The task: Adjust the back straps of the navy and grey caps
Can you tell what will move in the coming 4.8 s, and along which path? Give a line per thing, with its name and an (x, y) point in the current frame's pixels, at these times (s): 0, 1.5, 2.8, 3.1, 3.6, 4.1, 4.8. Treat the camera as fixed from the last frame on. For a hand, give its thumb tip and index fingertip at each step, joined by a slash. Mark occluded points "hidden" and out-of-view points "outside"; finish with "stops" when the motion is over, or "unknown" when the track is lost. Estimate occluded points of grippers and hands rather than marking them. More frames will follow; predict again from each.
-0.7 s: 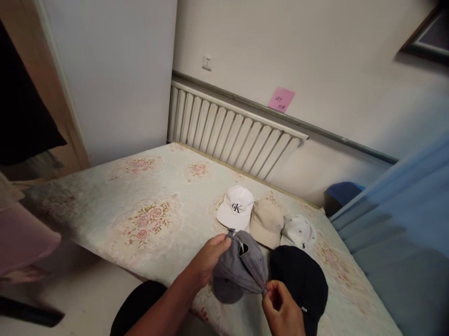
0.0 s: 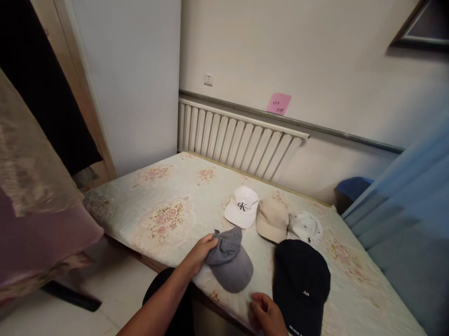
grey baseball cap: (229, 259) (199, 242) (205, 254) stops
left hand: (220, 240)/(222, 239) (201, 264)/(202, 268) (217, 287)/(212, 289) (217, 296)/(215, 289) (214, 293)/(211, 286) (207, 287)/(205, 283) (215, 297)/(219, 296)
right hand: (250, 301)/(252, 300) (232, 217)/(232, 217) (219, 284)/(219, 288) (221, 284)/(222, 289) stops

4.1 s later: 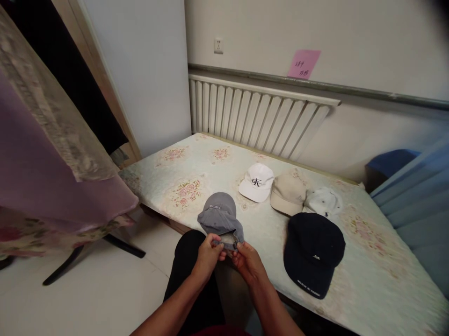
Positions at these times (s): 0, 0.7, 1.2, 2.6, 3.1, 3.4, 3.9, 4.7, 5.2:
left hand: (223, 244)/(221, 241) (230, 251)/(233, 250) (230, 249)/(231, 251) (233, 249)/(231, 252) (231, 250)/(230, 250) (231, 251)/(230, 248) stops

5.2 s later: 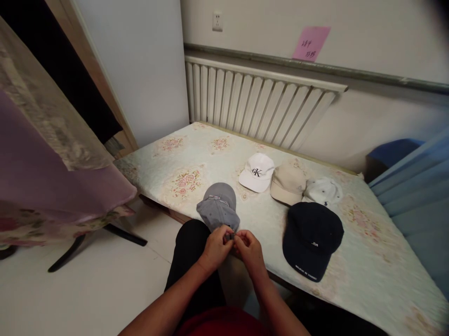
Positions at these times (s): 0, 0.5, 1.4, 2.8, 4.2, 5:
left hand: (231, 240)/(234, 235) (232, 241)/(236, 237) (233, 242)/(235, 240) (232, 241)/(237, 235) (234, 238)/(238, 231) (240, 238)/(240, 231)

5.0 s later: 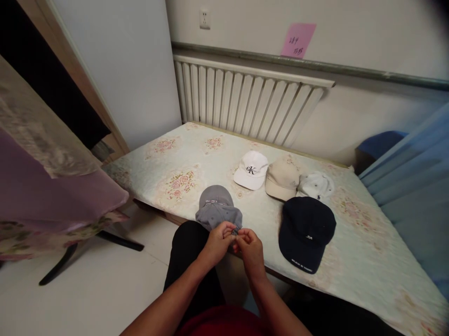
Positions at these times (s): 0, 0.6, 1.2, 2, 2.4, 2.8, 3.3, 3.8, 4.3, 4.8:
left hand: (236, 237)/(236, 230) (232, 236)/(235, 229) (231, 235)/(234, 231) (231, 236)/(233, 234) (231, 237)/(232, 236) (230, 239)/(232, 238) (229, 245)/(233, 238) (232, 243)/(233, 236) stops
right hand: (236, 236)/(238, 233) (236, 237)/(237, 235) (236, 237)/(236, 238) (237, 239)/(235, 241) stops

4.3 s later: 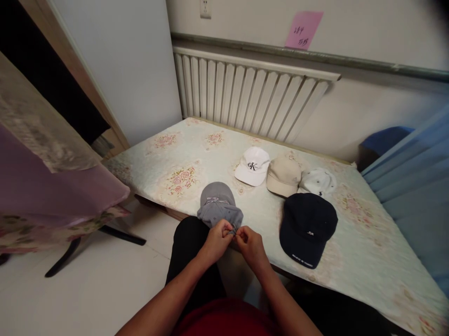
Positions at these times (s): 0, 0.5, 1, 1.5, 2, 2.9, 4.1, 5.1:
grey baseball cap: (219, 206) (219, 207) (219, 206) (219, 206) (219, 206) (219, 207) (220, 207) (224, 214)
left hand: (234, 235)/(232, 231) (234, 237)/(233, 234) (234, 238)/(233, 234) (235, 238)/(233, 233) (234, 236)/(234, 232) (232, 234)/(233, 235) (233, 234)/(241, 234) (225, 237)/(227, 233)
right hand: (238, 236)/(237, 238) (238, 235)/(235, 237) (237, 234)/(236, 238) (240, 231)/(238, 234) (242, 228)/(242, 230) (238, 233)/(235, 230) (238, 231)/(237, 230) (247, 228)/(247, 226)

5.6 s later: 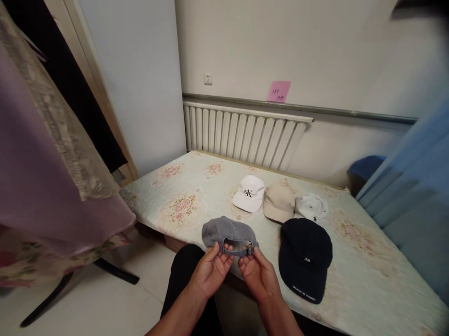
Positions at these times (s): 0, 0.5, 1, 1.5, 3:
grey baseball cap: (228, 235) (238, 234) (238, 229) (246, 228) (242, 224)
left hand: (220, 242)/(221, 244) (223, 232)/(224, 233) (227, 218)/(237, 213) (224, 216)/(233, 206) (230, 211)/(240, 204)
right hand: (253, 246)/(252, 244) (261, 241)/(262, 237) (259, 235)/(257, 233) (268, 229)/(267, 228) (259, 236)/(255, 231)

